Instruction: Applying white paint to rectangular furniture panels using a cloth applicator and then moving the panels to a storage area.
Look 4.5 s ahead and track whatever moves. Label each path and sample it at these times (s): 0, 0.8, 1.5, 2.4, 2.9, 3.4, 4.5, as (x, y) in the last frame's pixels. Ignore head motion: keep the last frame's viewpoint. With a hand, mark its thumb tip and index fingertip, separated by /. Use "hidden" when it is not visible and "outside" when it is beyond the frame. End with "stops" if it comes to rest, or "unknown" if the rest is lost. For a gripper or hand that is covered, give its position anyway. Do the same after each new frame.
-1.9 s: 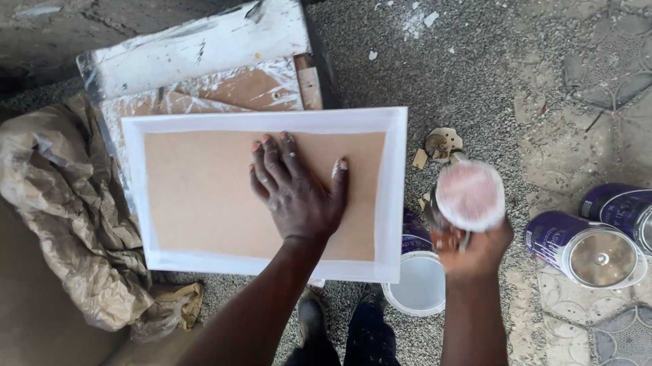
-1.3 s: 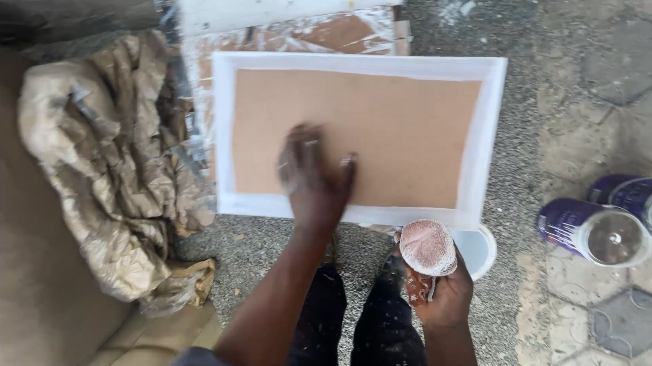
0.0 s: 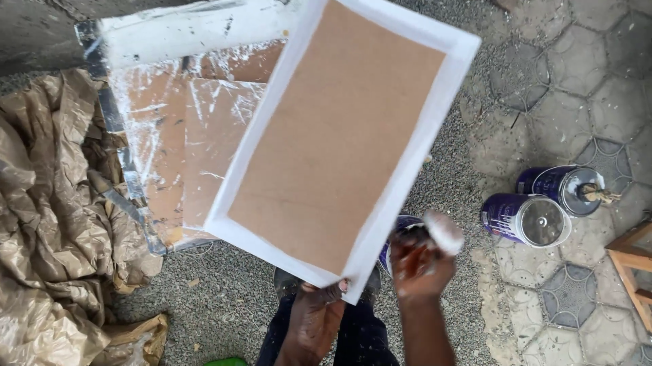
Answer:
rectangular brown panel with white painted border: (341, 137) (294, 116) (302, 117) (282, 150) (282, 150) (282, 150) (292, 127)
paint-soaked cloth applicator pad: (443, 233) (427, 203) (418, 243) (410, 240) (408, 253) (417, 270) (408, 224)
left hand: (347, 281)/(338, 255) (304, 259)/(294, 248) (355, 252)/(342, 236) (392, 272)/(386, 259) (383, 262)/(387, 264) (374, 266)/(383, 269) (357, 182)/(342, 159)
right hand: (441, 234)/(424, 232) (420, 210)/(414, 202) (431, 249)/(419, 244) (406, 240)/(403, 239) (413, 248)/(411, 252) (421, 259)/(413, 262) (418, 232)/(395, 223)

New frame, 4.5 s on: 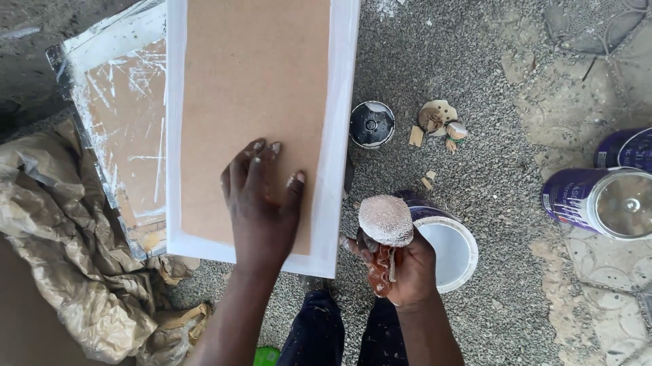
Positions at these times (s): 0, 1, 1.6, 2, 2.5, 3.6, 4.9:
rectangular brown panel with white painted border: (257, 117) (262, 109) (267, 132) (273, 139) (276, 141) (277, 137) (254, 131)
paint-soaked cloth applicator pad: (386, 220) (376, 273) (373, 139) (381, 210) (379, 162) (360, 81) (370, 257)
left hand: (297, 175)/(276, 149) (292, 71)/(250, 55) (307, 76)/(247, 52) (311, 77)/(248, 51) (312, 78)/(247, 49) (302, 74)/(246, 55) (303, 88)/(250, 65)
right hand: (397, 229)/(371, 218) (381, 255)/(386, 264) (380, 132)/(390, 141) (383, 187)/(392, 195) (385, 122)/(394, 137) (389, 103)/(362, 77) (371, 237)/(360, 241)

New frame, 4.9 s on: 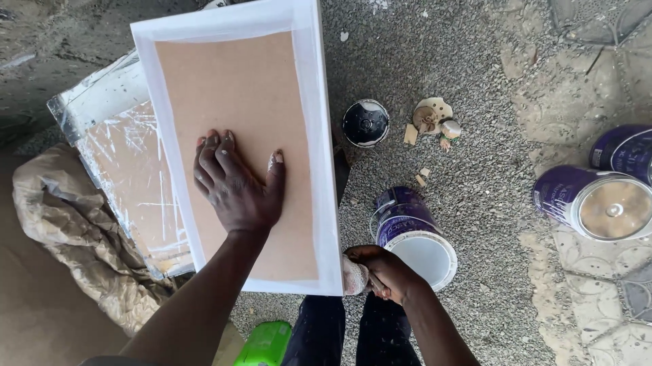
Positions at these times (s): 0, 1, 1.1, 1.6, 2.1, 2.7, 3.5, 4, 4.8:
rectangular brown panel with white painted border: (244, 163) (238, 161) (241, 162) (240, 159) (237, 160) (240, 160) (236, 162) (235, 166) (230, 160)
paint-soaked cloth applicator pad: (352, 276) (359, 81) (357, 34) outside (349, 210) (358, 230) (333, 278) (324, 173) (310, 105)
left hand: (279, 151)/(229, 133) (273, 147)/(222, 128) (273, 147)/(223, 129) (273, 146)/(224, 128) (283, 150)/(220, 130) (283, 159)/(223, 138) (287, 154)/(226, 128) (276, 152)/(222, 127) (266, 149)/(218, 127)
right hand: (353, 258)/(344, 260) (363, 71)/(352, 84) (365, 31)/(351, 44) outside (354, 208)/(352, 204) (361, 224)/(352, 220) (342, 280)/(337, 276) (336, 186)/(322, 180) (318, 114)/(326, 104)

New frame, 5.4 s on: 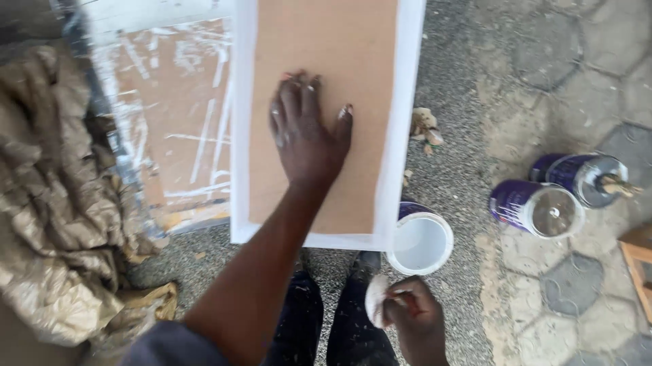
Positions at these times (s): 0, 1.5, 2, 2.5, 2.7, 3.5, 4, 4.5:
rectangular brown panel with white painted border: (321, 107) (325, 107) (294, 119) (254, 147) (265, 152) (297, 149) stops
paint-soaked cloth applicator pad: (377, 300) (319, 187) (345, 213) (444, 246) (436, 256) (409, 225) (408, 235) (409, 225)
left hand: (347, 112)/(315, 83) (263, 219)/(275, 205) (313, 260)/(314, 233) (364, 224)/(355, 216) (391, 237)/(380, 219) (394, 261)/(390, 247) (389, 252)/(384, 246) (388, 256)/(383, 249)
right hand: (386, 302)/(386, 297) (334, 187)/(339, 176) (366, 220)/(367, 204) (453, 261)/(452, 245) (441, 261)/(443, 254) (407, 225)/(405, 222) (417, 227)/(417, 237) (407, 224)/(405, 229)

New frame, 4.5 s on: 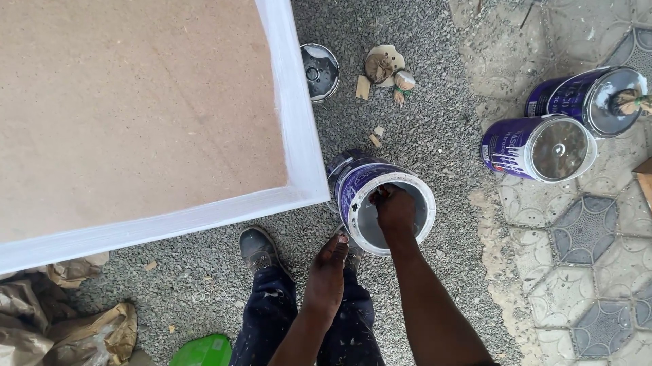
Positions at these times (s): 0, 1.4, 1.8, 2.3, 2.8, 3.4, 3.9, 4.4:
rectangular brown panel with white painted border: (122, 102) (122, 102) (122, 102) (122, 102) (46, 114) (67, 113) (69, 110) (61, 113)
paint-soaked cloth applicator pad: (379, 196) (378, 256) (376, 258) (387, 228) (367, 173) (339, 228) outside outside
left hand: (345, 242)/(343, 233) (328, 239)/(351, 243) (328, 240)/(350, 243) (336, 251)/(347, 248) (88, 10)/(94, 76) (147, 1)/(121, 52) outside/(117, 47) (158, 7)/(118, 48)
right hand: (376, 196)/(374, 201) (373, 244)/(379, 252) (383, 245)/(380, 252) (400, 225)/(380, 223) (384, 190)/(383, 161) (348, 220)/(344, 204) outside outside

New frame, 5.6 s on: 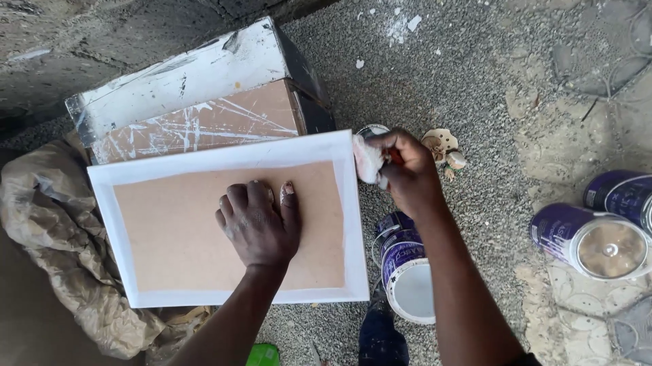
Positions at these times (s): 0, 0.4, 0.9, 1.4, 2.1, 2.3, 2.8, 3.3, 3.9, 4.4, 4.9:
paint-soaked cloth applicator pad: (367, 159) (375, 275) (377, 288) (347, 100) (342, 149) (330, 124) (373, 238) (361, 148) (368, 164) (384, 300) (352, 80)
right hand: (387, 178)/(375, 159) (387, 268)/(390, 260) (382, 274)/(389, 283) (362, 110)/(358, 90) (367, 161)/(342, 151) (342, 107)/(327, 101) (382, 230)/(379, 229) (370, 146)/(368, 151) (366, 157)/(355, 152) (390, 295)/(378, 286) (364, 79)/(364, 82)

